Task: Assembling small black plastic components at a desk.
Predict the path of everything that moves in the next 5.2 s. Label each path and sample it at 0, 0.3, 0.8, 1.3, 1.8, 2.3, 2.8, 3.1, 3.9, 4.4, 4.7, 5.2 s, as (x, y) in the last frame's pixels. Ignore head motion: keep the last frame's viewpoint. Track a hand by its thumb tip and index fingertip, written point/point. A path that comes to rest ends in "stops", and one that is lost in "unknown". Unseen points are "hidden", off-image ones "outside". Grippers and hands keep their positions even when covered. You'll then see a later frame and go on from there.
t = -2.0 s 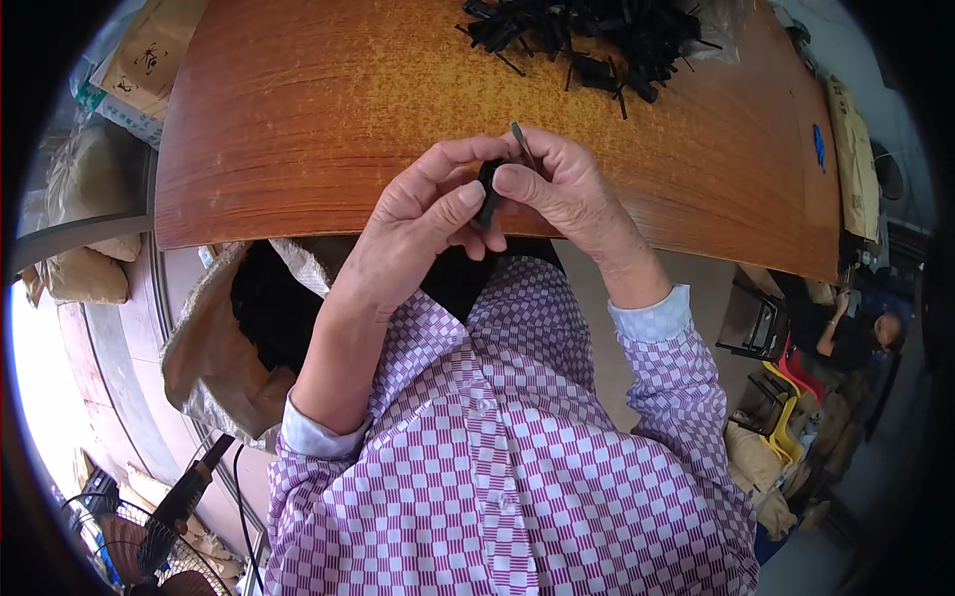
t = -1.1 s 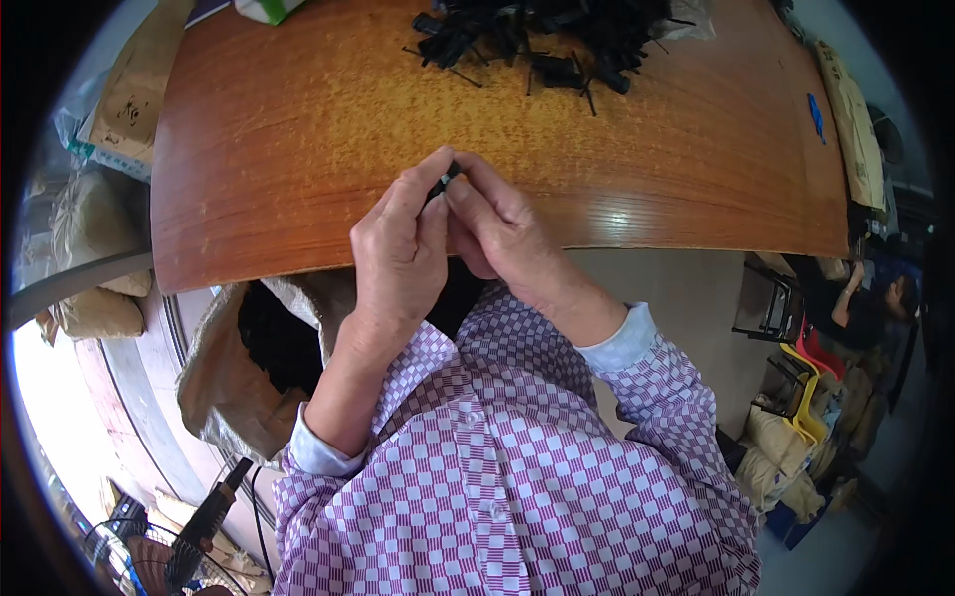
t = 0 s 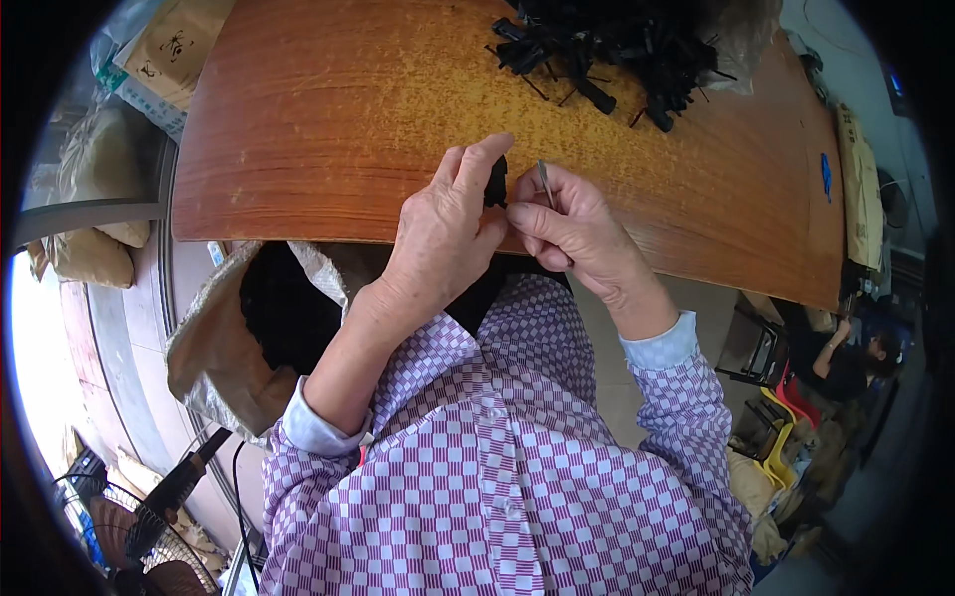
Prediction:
thin metal hand tool: (546, 185) (542, 184) (515, 191) (533, 182) (552, 169) (530, 174) (509, 180) (521, 191) (552, 221) (518, 202) (502, 197) (533, 190)
small black plastic component: (495, 183) (486, 185) (509, 188) (526, 185) (504, 196) (483, 186) (504, 183) (418, 210) hidden hidden hidden hidden
small black plastic component: (595, 95) (595, 95) (595, 95) (595, 95) (595, 95) (595, 95) (595, 95) (595, 95) (523, 208) (494, 197) (491, 189) (505, 190)
left hand: (497, 216)/(503, 140) (492, 209)/(500, 151) (511, 212)/(510, 174) (516, 196)/(519, 161) (493, 184)/(509, 143) (488, 211)/(497, 161) (501, 199)/(510, 152) (405, 223)/(419, 185) (494, 168)/(524, 187) (478, 209)/(483, 184) (492, 213)/(491, 172) (509, 208)/(521, 172)
right hand: (513, 204)/(524, 205) (519, 176)/(515, 195) (521, 198)/(523, 205) (540, 188)/(528, 187) (522, 182)/(516, 176) (509, 181)/(488, 168) (514, 184)/(492, 169) (504, 181)/(499, 150) (546, 218)/(551, 189) (517, 215)/(511, 167) (510, 196)/(486, 180) (531, 190)/(501, 180)

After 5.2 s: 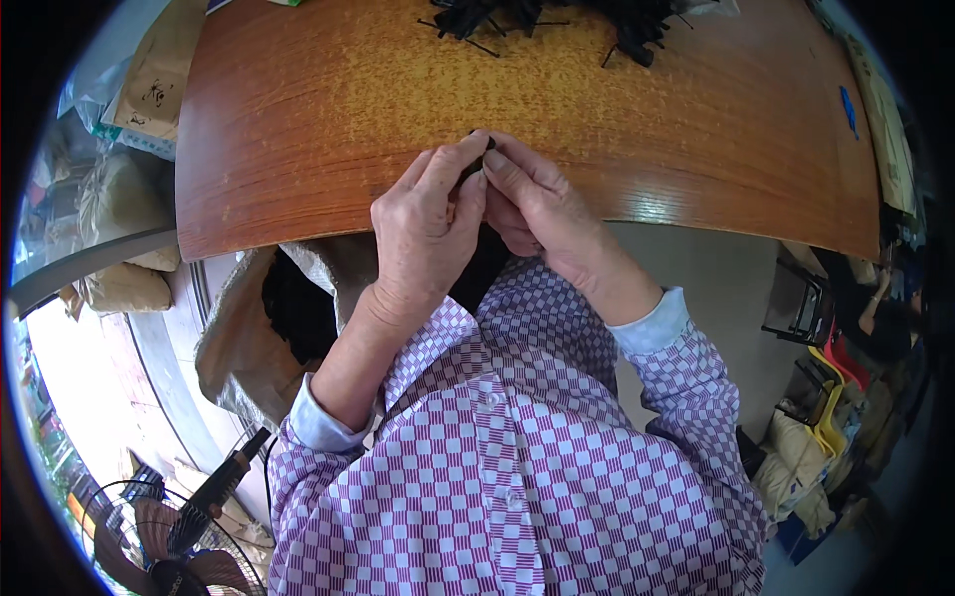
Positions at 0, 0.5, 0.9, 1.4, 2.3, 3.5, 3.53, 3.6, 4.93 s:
thin metal hand tool: (486, 153) (517, 139) (476, 147) (464, 172) hidden (458, 157) (461, 156) (466, 154) (502, 146)
small black plastic component: (477, 158) (427, 161) (451, 181) (455, 172) hidden hidden hidden hidden hidden
small black plastic component: (636, 52) (636, 52) (636, 52) (636, 52) (611, 62) (442, 149) (446, 148) (454, 147) (467, 166)
left hand: (471, 176)/(475, 137) (410, 165)/(418, 124) (445, 204)/(442, 149) (464, 193)/(458, 152) (318, 244)/(308, 210) (449, 175)/(450, 129) (451, 174)/(452, 129) (457, 170)/(458, 126) (482, 192)/(482, 136)
right hand: (490, 153)/(462, 149) (476, 161)/(467, 156) (448, 175)/(452, 180) (469, 176)/(464, 189) (613, 79)/(623, 63) (468, 156)/(450, 142) (470, 155)/(450, 141) (475, 154)/(453, 140) (482, 171)/(481, 176)

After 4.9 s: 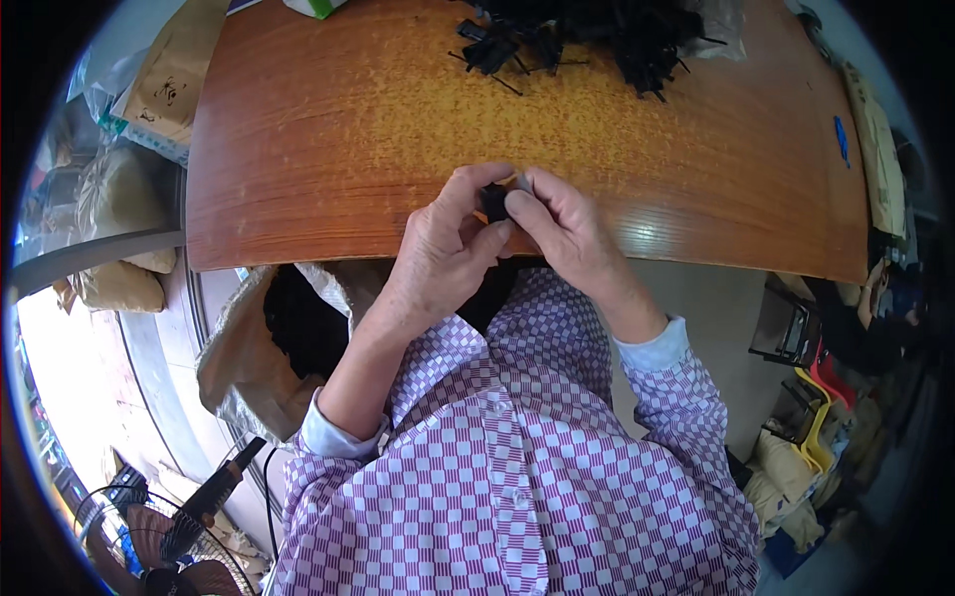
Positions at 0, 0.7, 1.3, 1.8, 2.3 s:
thin metal hand tool: (524, 183) (430, 203) (510, 193) (586, 187) (513, 210)
small black plastic component: (495, 203) (396, 207) (278, 286) hidden hidden
small black plastic component: hidden hidden (603, 75) (519, 186) (493, 208)
left hand: (502, 224)/(505, 171) (418, 223)/(411, 193) (291, 272)/(286, 261) (538, 227)/(508, 155) (508, 233)/(499, 190)
right hand: (505, 206)/(502, 209) (445, 198)/(441, 190) (613, 94)/(602, 91) (567, 193)/(543, 199) (515, 211)/(513, 216)

